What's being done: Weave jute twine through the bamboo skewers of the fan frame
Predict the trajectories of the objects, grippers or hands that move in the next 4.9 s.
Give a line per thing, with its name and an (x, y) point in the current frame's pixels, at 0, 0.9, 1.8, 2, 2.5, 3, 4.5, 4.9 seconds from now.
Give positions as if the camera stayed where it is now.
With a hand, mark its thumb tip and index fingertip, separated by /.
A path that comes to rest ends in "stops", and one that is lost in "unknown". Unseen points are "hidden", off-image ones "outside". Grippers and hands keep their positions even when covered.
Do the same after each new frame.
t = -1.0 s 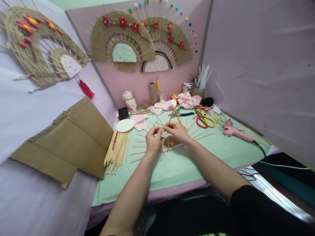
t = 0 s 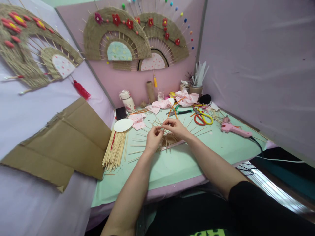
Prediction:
left hand: (164, 131)/(163, 127) (161, 128)/(161, 129) (163, 130)/(160, 128) (160, 128)/(160, 128) (167, 134)/(167, 133) (159, 129)/(161, 126) (161, 129)/(161, 129) (160, 129)/(160, 129)
right hand: (163, 126)/(163, 127) (166, 126)/(166, 128) (165, 123)/(166, 124) (167, 122)/(168, 123) (164, 122)/(164, 123) (161, 132)/(164, 133) (163, 126)/(161, 124) (163, 129)/(163, 129)

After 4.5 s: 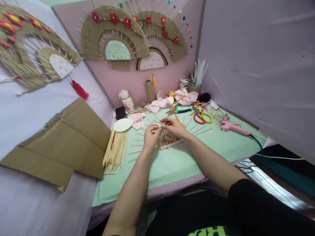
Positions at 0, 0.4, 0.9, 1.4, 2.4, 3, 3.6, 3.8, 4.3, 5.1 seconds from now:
left hand: (160, 128)/(160, 129) (159, 128)/(160, 128) (159, 128)/(159, 128) (158, 128)/(159, 128) (158, 127)/(157, 126) (154, 125)/(152, 126) (154, 125)/(152, 126) (154, 125)/(152, 126) (156, 125)/(153, 126) (156, 125)/(155, 126)
right hand: (163, 125)/(161, 123) (162, 128)/(162, 128) (163, 127)/(163, 128) (162, 127)/(161, 127) (162, 126)/(162, 128) (165, 124)/(166, 125) (169, 119)/(170, 121) (173, 115)/(174, 114) (161, 126)/(160, 127) (159, 128)/(160, 130)

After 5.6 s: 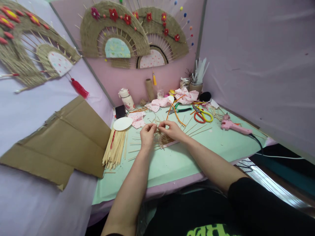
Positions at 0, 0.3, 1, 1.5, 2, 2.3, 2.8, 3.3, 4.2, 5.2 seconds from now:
left hand: (157, 125)/(156, 126) (158, 125)/(157, 126) (159, 127)/(159, 127) (159, 127)/(160, 128) (162, 129)/(161, 128) (162, 128)/(160, 129) (161, 127)/(161, 128) (159, 125)/(158, 127) (164, 130)/(164, 131) (165, 129)/(161, 126)
right hand: (159, 128)/(159, 129) (160, 128)/(160, 131) (162, 127)/(162, 128) (161, 126)/(161, 127) (161, 123)/(163, 126) (162, 123)/(161, 125) (161, 124)/(160, 124) (160, 126)/(161, 122) (162, 127)/(160, 125) (163, 123)/(163, 121)

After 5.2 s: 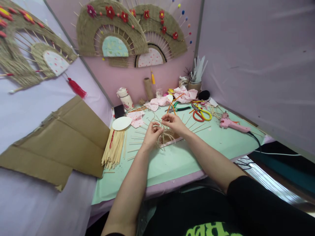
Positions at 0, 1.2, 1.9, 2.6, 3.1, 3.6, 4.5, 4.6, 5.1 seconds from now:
left hand: (164, 128)/(160, 125) (163, 130)/(160, 126) (159, 126)/(157, 125) (164, 130)/(164, 129) (159, 125)/(157, 120) (154, 123)/(155, 121) (161, 127)/(161, 127) stops

